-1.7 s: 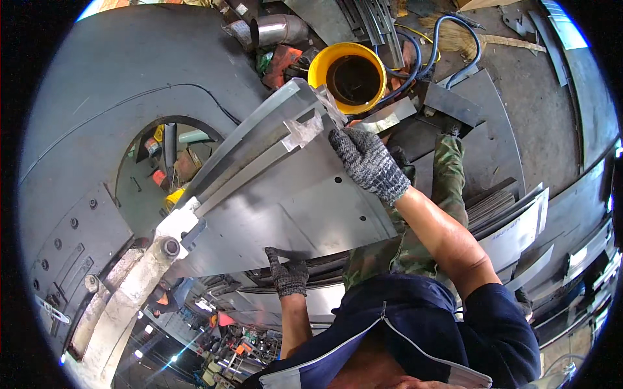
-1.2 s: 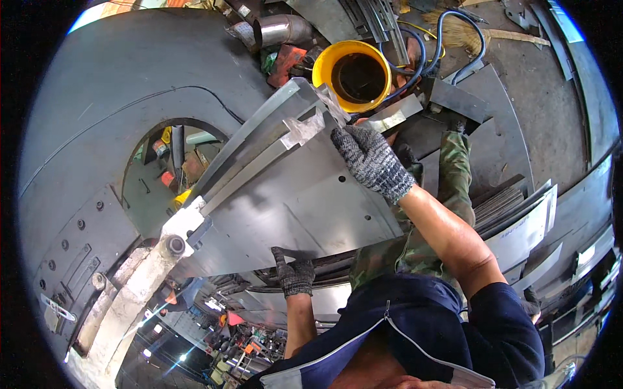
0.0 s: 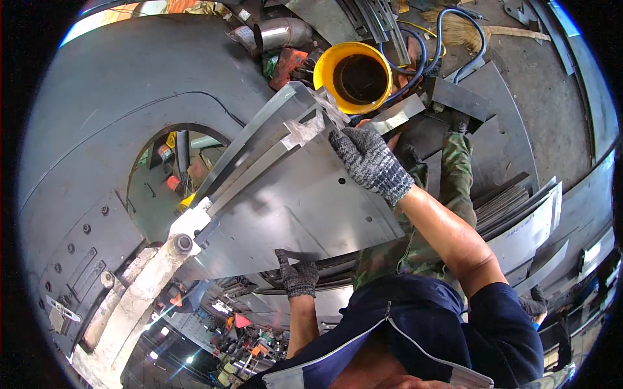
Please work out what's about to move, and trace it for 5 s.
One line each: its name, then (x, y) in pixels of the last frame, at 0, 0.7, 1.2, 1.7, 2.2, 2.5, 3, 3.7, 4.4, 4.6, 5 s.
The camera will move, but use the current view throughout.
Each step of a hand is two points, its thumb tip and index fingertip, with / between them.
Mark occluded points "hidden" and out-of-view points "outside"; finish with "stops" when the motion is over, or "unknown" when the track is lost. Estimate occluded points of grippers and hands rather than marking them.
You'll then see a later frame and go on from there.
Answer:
long steel sheet with holes: (284, 214) (283, 214) (281, 215) (276, 214) (274, 219) (264, 228) (258, 249) (273, 215) (231, 247) (226, 251) (226, 251)
left hand: (276, 252)/(295, 254) (276, 252)/(294, 253) (275, 252)/(295, 253) (271, 254)/(291, 255) (260, 270)/(277, 265) (261, 269)/(273, 260) (253, 277)/(261, 266) (267, 255)/(272, 245) (272, 242)/(287, 233) (269, 245)/(278, 232) (268, 241)/(280, 233)
right hand: (337, 140)/(339, 144) (336, 143)/(338, 144) (335, 141)/(335, 143) (332, 146)/(330, 143) (329, 149)/(329, 148) (385, 173)/(372, 177) (451, 208)/(444, 211) (471, 186)/(464, 189) (523, 176)/(516, 183) (520, 162)/(514, 167) (512, 155)/(509, 162)

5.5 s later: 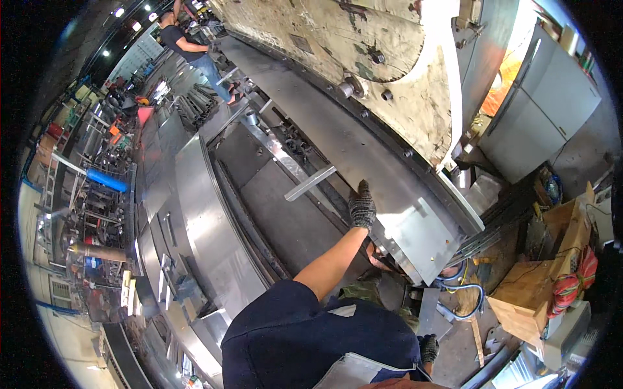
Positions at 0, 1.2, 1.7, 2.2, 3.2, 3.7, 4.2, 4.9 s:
long steel sheet with holes: (331, 131) (359, 151) (368, 158) (362, 151) (352, 141) (360, 134) (353, 139) (350, 138)
left hand: (365, 181)/(358, 185) (371, 167)/(353, 161) (351, 130)/(364, 131) (351, 144)/(363, 142) (335, 129)/(329, 117) (348, 121)/(345, 109) (338, 126)/(335, 113) (333, 136)/(330, 124)
right hand: (436, 333)/(429, 335) (451, 251)/(443, 249) (455, 254)/(450, 254) (454, 261)/(448, 262) (418, 221)/(414, 219) (413, 218)/(415, 215) (422, 210)/(416, 210) (415, 207)/(411, 208)

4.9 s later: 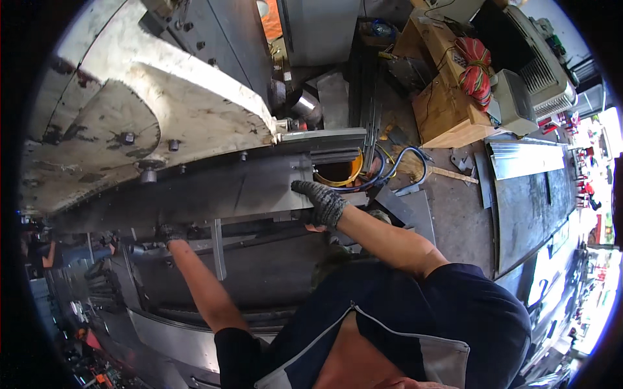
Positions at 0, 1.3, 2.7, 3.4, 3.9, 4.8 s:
long steel sheet with holes: (195, 197) (273, 184) (275, 182) (267, 185) (318, 169) (319, 167)
left hand: (186, 207)/(175, 201) (264, 194)/(269, 191) (263, 199)/(267, 195) (259, 200)/(259, 194) (292, 163)/(295, 158) (286, 163)/(292, 158)
right hand: (295, 183)/(294, 187) (435, 164)/(425, 167) (428, 163)/(421, 167) (428, 161)/(421, 162) (427, 157)/(417, 158) (429, 149)/(417, 148)

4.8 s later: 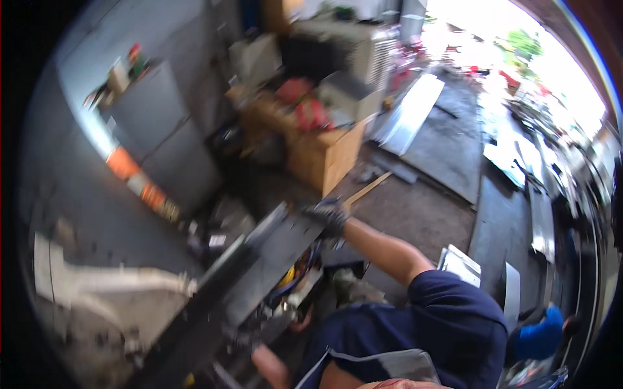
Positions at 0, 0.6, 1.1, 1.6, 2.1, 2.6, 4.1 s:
long steel sheet with holes: (243, 287) (216, 315) (215, 318) (207, 324) (201, 332) (208, 374) (238, 327)
left hand: (223, 300)/(226, 293) (231, 321)/(229, 317) (222, 313)/(225, 310) (210, 303)/(214, 301) (207, 302)/(206, 301) (263, 352)/(256, 360) (280, 335)/(265, 335)
right hand: (303, 211)/(297, 217) (313, 202)/(309, 212) (312, 196)/(309, 208) (313, 198)/(309, 206) (290, 197)/(285, 204) (287, 237)/(287, 250) (275, 270)/(276, 270)

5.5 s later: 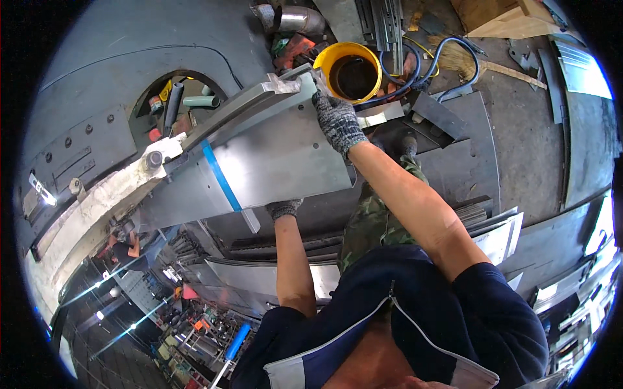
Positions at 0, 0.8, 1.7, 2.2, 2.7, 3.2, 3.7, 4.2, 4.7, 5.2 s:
long steel sheet with holes: (253, 165) (254, 163) (251, 163) (252, 162) (250, 160) (248, 161) (247, 165) (249, 165) (242, 181) (227, 198)
right hand: (316, 96)/(317, 104) (318, 97)/(324, 102) (318, 97)/(322, 102) (317, 97)/(321, 105) (316, 100)/(317, 99) (315, 99)/(318, 101) (314, 101)/(317, 105) (312, 101)/(311, 105) (412, 191)/(412, 185) (418, 193)/(411, 193)

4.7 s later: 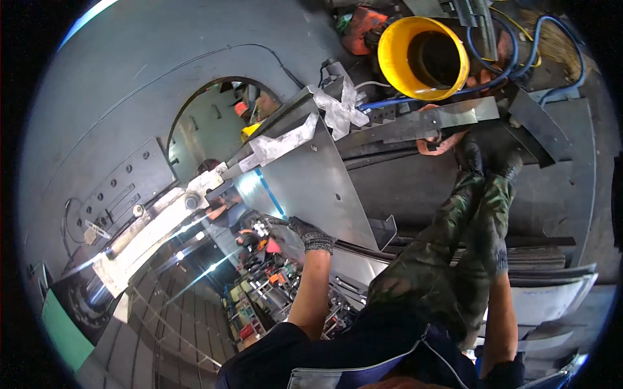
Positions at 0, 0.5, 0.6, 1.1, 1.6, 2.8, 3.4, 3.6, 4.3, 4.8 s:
long steel sheet with holes: (297, 190) (293, 194) (300, 186) (273, 187) (255, 183) (265, 190) (251, 202) (244, 215) (259, 184) (252, 185)
left hand: (294, 209)/(306, 195) (287, 216)/(287, 206) (294, 209)/(303, 194) (306, 200)/(318, 176) (315, 191)/(332, 162) (291, 202)/(294, 175) (278, 216)/(286, 180) (268, 221)/(270, 188) (273, 194)/(279, 173) (262, 202)/(272, 175)
right hand: (486, 227)/(490, 216) (495, 227)/(488, 223) (500, 224)/(494, 220) (542, 251)/(530, 252) (563, 208)/(554, 211) (546, 254)/(542, 254) (408, 241)/(421, 205) (343, 239)/(363, 217) (402, 180)/(423, 147) (407, 163)/(429, 145)

